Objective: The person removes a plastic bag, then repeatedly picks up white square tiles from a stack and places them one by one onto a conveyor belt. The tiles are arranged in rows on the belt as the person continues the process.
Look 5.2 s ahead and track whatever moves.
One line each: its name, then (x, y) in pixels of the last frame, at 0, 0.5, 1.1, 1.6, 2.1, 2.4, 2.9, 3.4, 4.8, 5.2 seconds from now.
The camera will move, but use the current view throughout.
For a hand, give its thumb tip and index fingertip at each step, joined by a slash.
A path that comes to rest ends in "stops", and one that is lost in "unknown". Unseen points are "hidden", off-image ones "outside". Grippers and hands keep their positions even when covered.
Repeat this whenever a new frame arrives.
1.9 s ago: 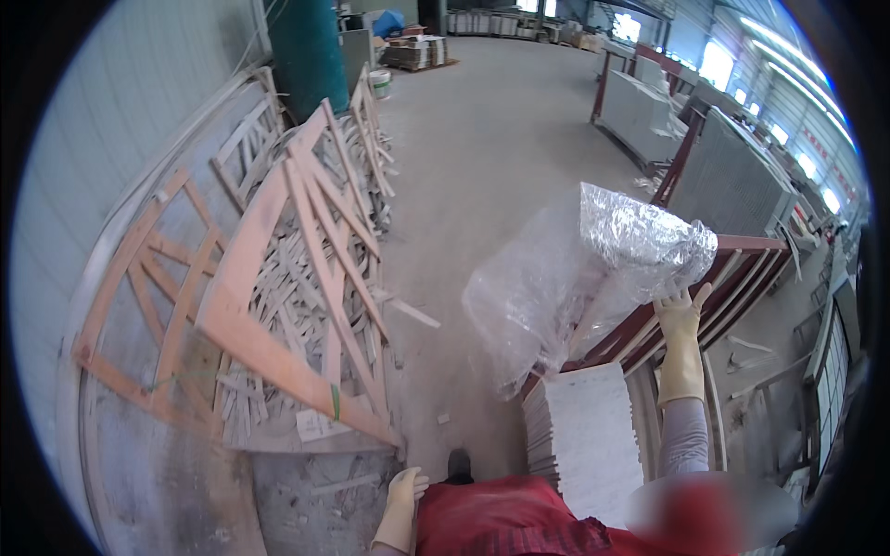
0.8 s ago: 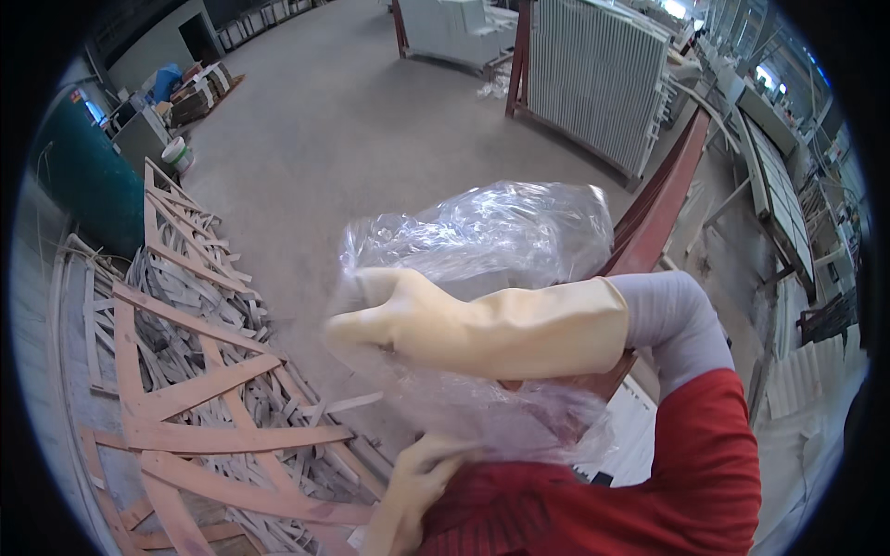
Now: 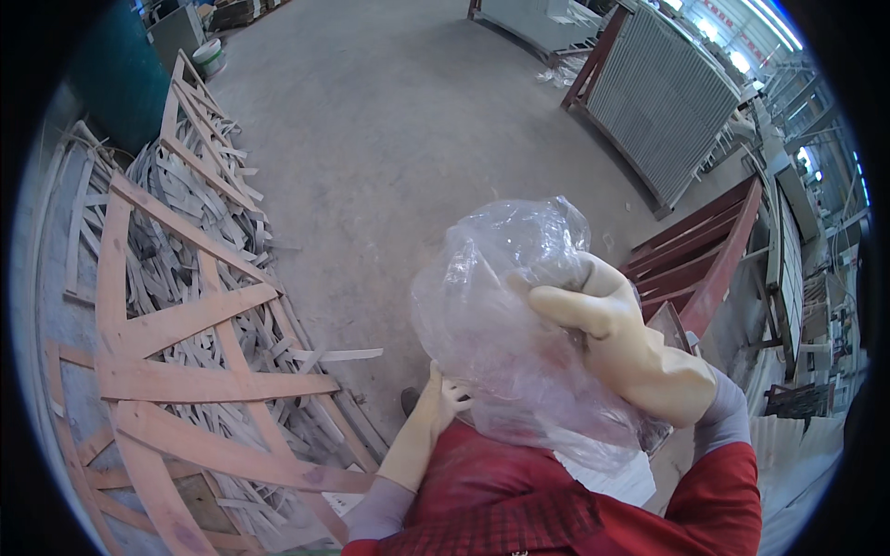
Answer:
clear plastic bag: (515, 327) (476, 291) (350, 308) (349, 307) (376, 256) (401, 202) (421, 138) (453, 48) outside outside
tile offcut with red writing: hidden hidden hidden hidden hidden (353, 212) (375, 125) (410, 44) outside outside
left hand: (438, 362)/(463, 364) (371, 350)/(385, 330) (262, 375)/(269, 356) (238, 371)/(239, 351) (244, 302)/(256, 274) (306, 176)/(308, 174) (363, 85)/(364, 90) (390, 11)/(400, 21) outside outside
right hand: (537, 299)/(524, 288) (500, 262)/(482, 280) (486, 413)/(453, 321) (542, 426)/(524, 372) (415, 267)/(406, 214) (413, 163)/(407, 147) (465, 83)/(462, 78) (500, 5)/(504, 11) outside outside

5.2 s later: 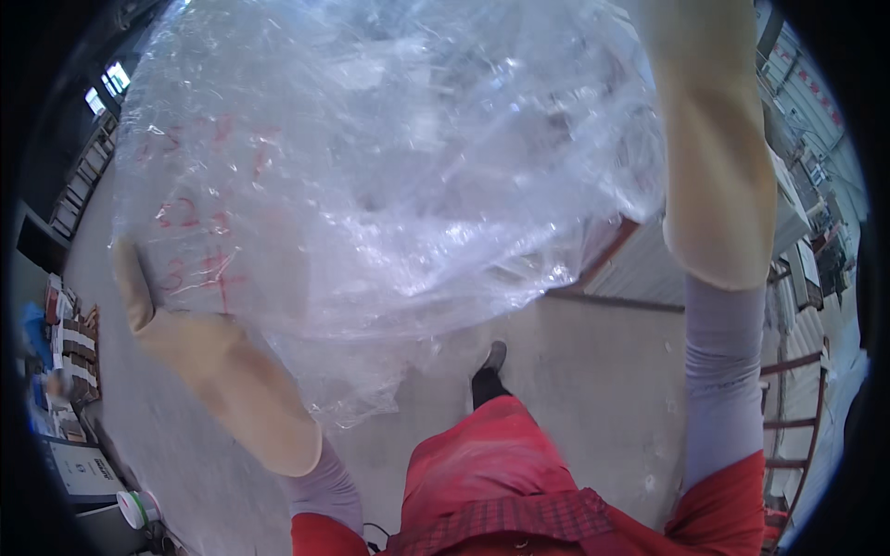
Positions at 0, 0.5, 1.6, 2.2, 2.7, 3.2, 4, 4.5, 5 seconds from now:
clear plastic bag: (389, 167) (487, 221) (546, 128) (489, 171) (496, 184) (505, 162) (460, 151) (477, 163) (511, 217)
tile offcut with red writing: (222, 208) (459, 183) (435, 88) (449, 141) (475, 178) (485, 133) (472, 125) (482, 124) (514, 187)
left hand: (136, 241)/(156, 212) (430, 173)/(420, 179) (420, 78)/(421, 83) (428, 131)/(423, 137) (450, 185)/(450, 180) (443, 153)/(446, 151) (406, 138)/(411, 140) (449, 132)/(454, 135) (466, 164)/(471, 169)

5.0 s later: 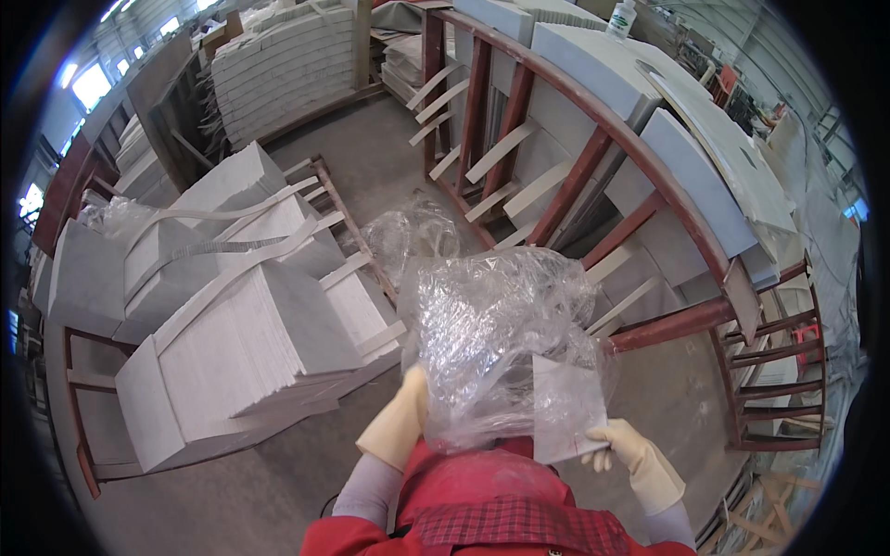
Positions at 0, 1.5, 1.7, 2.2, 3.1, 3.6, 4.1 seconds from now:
clear plastic bag: (501, 341) (464, 295) (470, 293) (470, 293) (470, 293) hidden hidden
tile offcut with red writing: (567, 410) (571, 511) (573, 500) (658, 481) (739, 496) (752, 500) (759, 502)
left hand: (444, 351)/(449, 348) (431, 298)/(426, 294) (453, 357)/(452, 357) (503, 419)/(498, 417) (667, 439)/(658, 439) (737, 453)/(727, 460) (761, 490)/(751, 494)
right hand: (591, 430)/(582, 444) (580, 525)/(570, 523) (578, 516)/(563, 513) (636, 514)/(620, 509) (721, 521)/(712, 514) (744, 512)/(739, 506) (759, 510)/(754, 506)

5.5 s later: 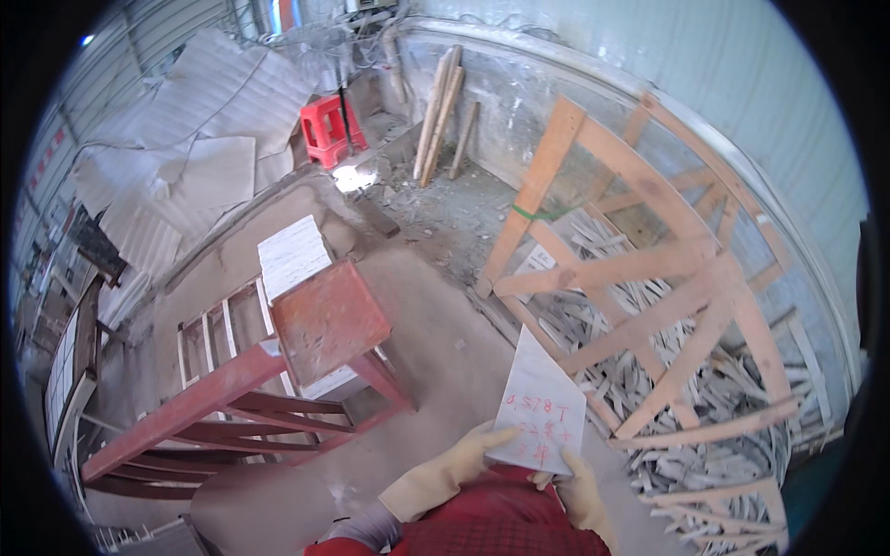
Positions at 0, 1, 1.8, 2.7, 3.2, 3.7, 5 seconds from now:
tile offcut with red writing: (540, 414) (426, 242) (402, 198) (307, 168) (274, 158) (219, 204) (216, 327)
left hand: (517, 431)/(532, 433) (399, 304)/(407, 307) (347, 282)/(351, 289) (304, 247)/(309, 255) (290, 228)/(295, 235) (284, 249)/(291, 253) (272, 209)/(275, 212)
right hand: (568, 452)/(541, 462) (445, 253)/(448, 269) (418, 205)/(417, 214) (328, 155)/(331, 160) (289, 159)/(292, 163) (230, 200)/(234, 204) (230, 310)/(235, 314)

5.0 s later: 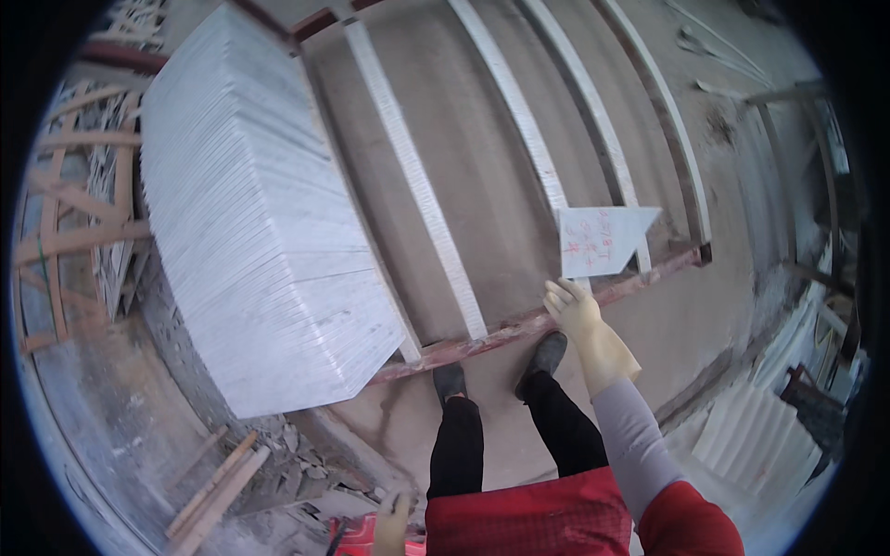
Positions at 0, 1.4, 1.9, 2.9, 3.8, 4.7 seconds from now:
white square marble tile: hidden (320, 401) (333, 420) (661, 537) hidden hidden
white square marble tile: hidden hidden (343, 430) (653, 541) hidden hidden
left hand: (403, 493)/(407, 485) (242, 404)/(254, 399) (273, 438)/(283, 432) (595, 495)/(580, 489) unknown
right hand: (569, 286)/(560, 280) (381, 376)/(391, 365) (378, 399)/(367, 389) (713, 539)/(702, 542) unknown

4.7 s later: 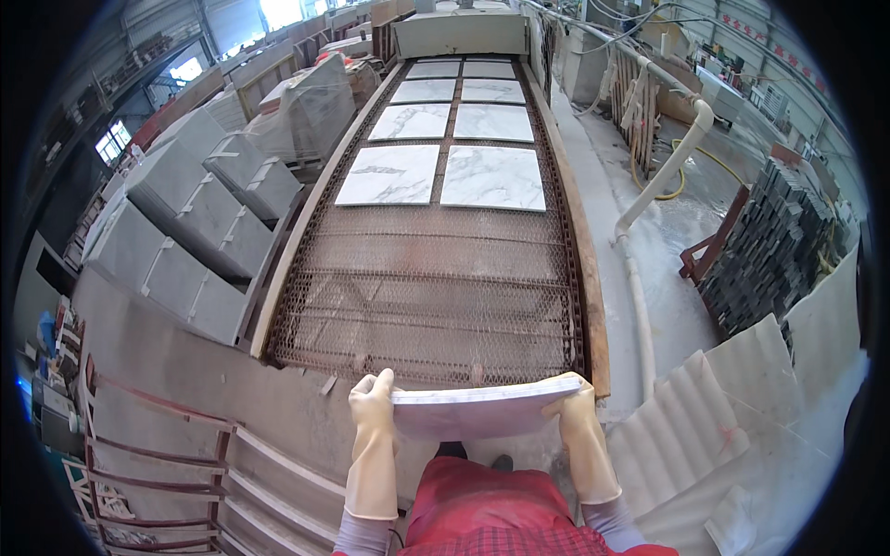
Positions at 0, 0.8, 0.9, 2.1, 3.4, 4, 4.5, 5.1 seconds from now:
white square marble tile: (480, 406) (477, 379) (477, 378) (476, 365) (365, 252) (365, 249) (371, 253) (369, 240)
white square marble tile: (480, 418) hidden hidden hidden (482, 370) stops
left hand: (388, 370)/(392, 390) (384, 327)/(394, 334) (381, 339)/(390, 346) (400, 418)/(429, 430) (308, 300)/(321, 296) (312, 298)/(319, 295) (315, 294)/(329, 297) (359, 313)/(367, 315)
right hand: (549, 401)/(548, 388) (547, 337)/(540, 326) (546, 336)/(540, 325) (543, 407)/(548, 420) (414, 286)/(413, 300) (392, 282)/(403, 300) (442, 297)/(442, 278) (472, 345)/(472, 328)

